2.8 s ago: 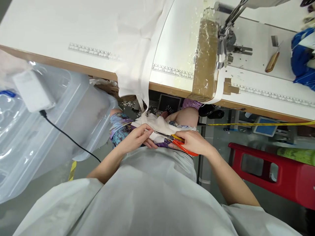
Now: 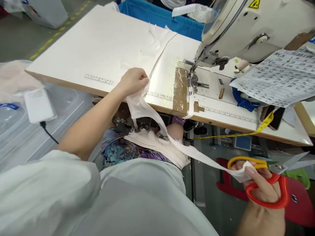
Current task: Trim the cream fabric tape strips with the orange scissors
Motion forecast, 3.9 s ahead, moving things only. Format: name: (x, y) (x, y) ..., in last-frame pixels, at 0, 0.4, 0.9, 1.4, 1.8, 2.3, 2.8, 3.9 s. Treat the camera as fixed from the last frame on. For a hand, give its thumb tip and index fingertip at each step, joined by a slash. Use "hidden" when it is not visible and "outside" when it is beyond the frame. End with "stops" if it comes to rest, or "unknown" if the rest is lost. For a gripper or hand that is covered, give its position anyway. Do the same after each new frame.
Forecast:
orange-handled scissors: (270, 174) (207, 170) (166, 155) (162, 153) (161, 153) (157, 152) (168, 153) (166, 150)
cream fabric piece with tape edging: (170, 136) (162, 144) (157, 143) (156, 141) (157, 141) (155, 140) (152, 142) hidden
cream fabric piece with tape edging: (155, 56) (156, 90) (156, 94) (155, 97) (155, 98) (153, 98) (155, 93) (149, 91)
left hand: (147, 82)/(146, 84) (145, 136)/(143, 139) (148, 143)/(146, 147) (147, 143)/(144, 148) (146, 144)/(142, 149) (145, 144)/(140, 149) (144, 142)/(143, 141) (153, 138)/(150, 142)
right hand: (242, 164)/(240, 168) (195, 170)/(200, 172) (158, 159)/(170, 159) (155, 156)/(167, 156) (154, 155)/(165, 157) (151, 154)/(161, 154) (160, 154)/(171, 156) (158, 155)/(168, 157)

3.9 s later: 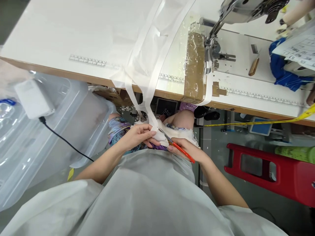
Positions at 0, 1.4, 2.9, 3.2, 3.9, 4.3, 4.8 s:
orange-handled scissors: (175, 144) (169, 142) hidden (221, 166) (171, 142) (170, 142) (167, 142)
cream fabric piece with tape edging: (150, 72) (149, 75) (190, 141) (172, 139) (162, 135) (162, 134) (160, 133)
cream fabric piece with tape edging: hidden hidden (172, 27) (157, 71) (157, 80) stops
left hand: (159, 132)/(156, 136) (156, 133)/(150, 139) (154, 60)/(155, 76) (149, 129)/(147, 133) (152, 133)/(150, 138) stops
right hand: (166, 149)/(176, 150) (161, 144)/(174, 146) unknown

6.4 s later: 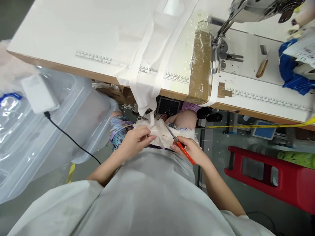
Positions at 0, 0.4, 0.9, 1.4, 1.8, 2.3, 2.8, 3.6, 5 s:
orange-handled scissors: (179, 144) (175, 142) (174, 140) (173, 140) (172, 141) (170, 141) (169, 131) (303, 166) (172, 141)
cream fabric piece with tape edging: (150, 72) (153, 74) (151, 74) (151, 75) (151, 74) (152, 75) (152, 73) (195, 133) (162, 134)
cream fabric piece with tape edging: hidden hidden hidden hidden hidden hidden hidden (169, 25) (164, 76)
left hand: (156, 137)/(153, 139) (159, 133)/(157, 137) (155, 130)/(154, 136) (155, 129)/(153, 136) (154, 130)/(153, 137) (156, 131)/(153, 138) (160, 134)/(158, 132) (161, 72)/(157, 73) (153, 132)/(151, 137)
right hand: (169, 147)/(179, 149) (167, 147)/(177, 148) (166, 147)/(176, 145) (163, 145)/(178, 144) (163, 144)/(179, 145) (161, 142)/(175, 144) (158, 137)/(161, 135) (273, 149)/(269, 152) (163, 143)/(176, 144)

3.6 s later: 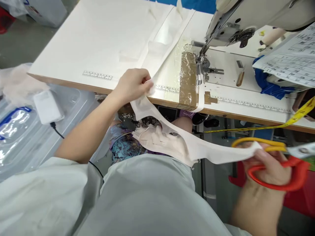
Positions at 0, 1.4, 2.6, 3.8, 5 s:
orange-handled scissors: (281, 161) (168, 145) (174, 145) (170, 145) (165, 145)
cream fabric piece with tape edging: (187, 136) (158, 138) (156, 137) hidden hidden
cream fabric piece with tape edging: (160, 49) (158, 88) (159, 85) (132, 80) (133, 81)
left hand: (154, 85)/(151, 86) (150, 137)/(148, 142) (147, 136)/(148, 137) (151, 138)/(148, 143) (149, 135)/(147, 141)
right hand: (255, 147)/(254, 151) (160, 148)/(172, 148) (164, 146)/(176, 147) (162, 150)/(173, 150) (157, 148)/(171, 149)

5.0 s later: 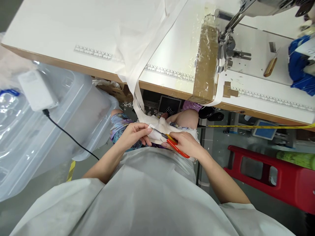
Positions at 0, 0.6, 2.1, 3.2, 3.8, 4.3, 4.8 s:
orange-handled scissors: (170, 140) (171, 139) hidden (176, 137) (175, 137) (173, 135) (188, 139)
cream fabric piece with tape edging: (138, 62) (138, 64) (177, 139) (167, 136) stops
left hand: (155, 129)/(151, 135) (156, 129)/(153, 135) (154, 129)/(151, 130) (158, 125)/(155, 132) (158, 125)/(155, 133) (156, 125)/(154, 132) (155, 108)/(152, 102)

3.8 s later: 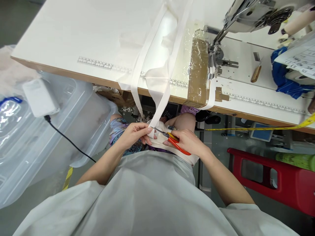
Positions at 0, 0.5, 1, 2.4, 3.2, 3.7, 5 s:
orange-handled scissors: (173, 140) (171, 138) (185, 141) (179, 142) (174, 142) (173, 143) (175, 131)
cream fabric piece with tape edging: (162, 77) (163, 77) (163, 78) (133, 69) (130, 70) (132, 70) (133, 57)
left hand: (156, 128)/(154, 136) (154, 128)/(153, 135) (153, 113)/(150, 106) (159, 134)/(156, 137) (156, 128)/(152, 133) (157, 129)/(153, 135) (146, 106)/(143, 104)
right hand: (163, 142)/(178, 141) (161, 140)/(177, 140) (174, 143)/(182, 145) (170, 147)/(182, 147) (163, 146)/(177, 146) (163, 146)/(179, 147) (163, 133)/(169, 133)

